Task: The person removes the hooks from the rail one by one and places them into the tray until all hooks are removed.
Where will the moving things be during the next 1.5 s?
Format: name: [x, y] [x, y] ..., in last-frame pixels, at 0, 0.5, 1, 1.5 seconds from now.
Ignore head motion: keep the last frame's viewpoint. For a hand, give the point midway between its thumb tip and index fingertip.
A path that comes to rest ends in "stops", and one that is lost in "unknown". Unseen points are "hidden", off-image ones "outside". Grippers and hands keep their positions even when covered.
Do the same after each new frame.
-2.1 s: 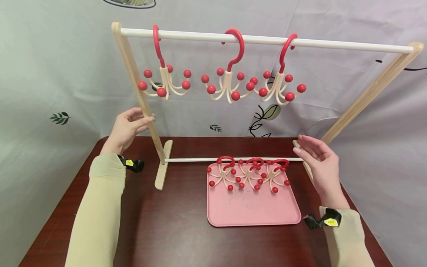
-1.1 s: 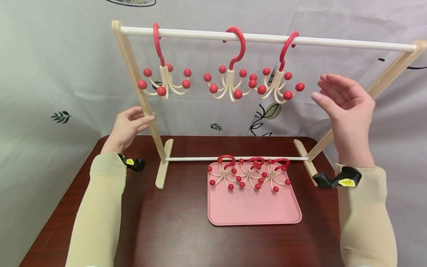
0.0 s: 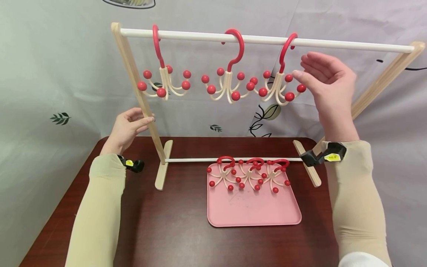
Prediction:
right hand: [302, 62] [289, 61] [281, 61] [281, 60]

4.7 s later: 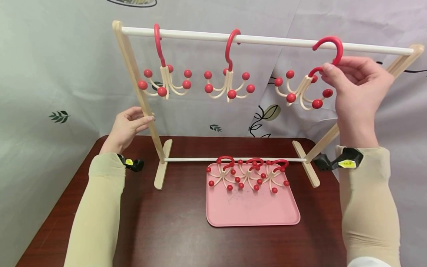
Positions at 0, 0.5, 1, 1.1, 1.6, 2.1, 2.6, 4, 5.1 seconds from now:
red and cream multi-prong hook: [306, 81] [295, 98] [280, 117] [277, 119] [269, 130] [261, 141] [253, 155] [233, 191] [227, 200]
right hand: [332, 59] [317, 80] [294, 101] [291, 105] [280, 119] [273, 133] [263, 149] [242, 188] [233, 197]

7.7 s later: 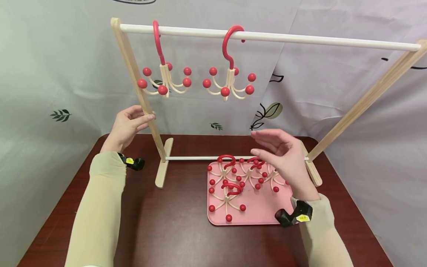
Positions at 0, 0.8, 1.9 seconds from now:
right hand: [254, 142] [270, 81] unknown

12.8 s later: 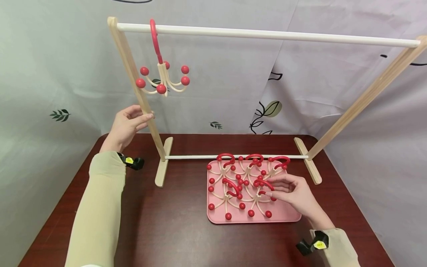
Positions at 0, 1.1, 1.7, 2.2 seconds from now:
right hand: [268, 188] [268, 153] [255, 138] unknown

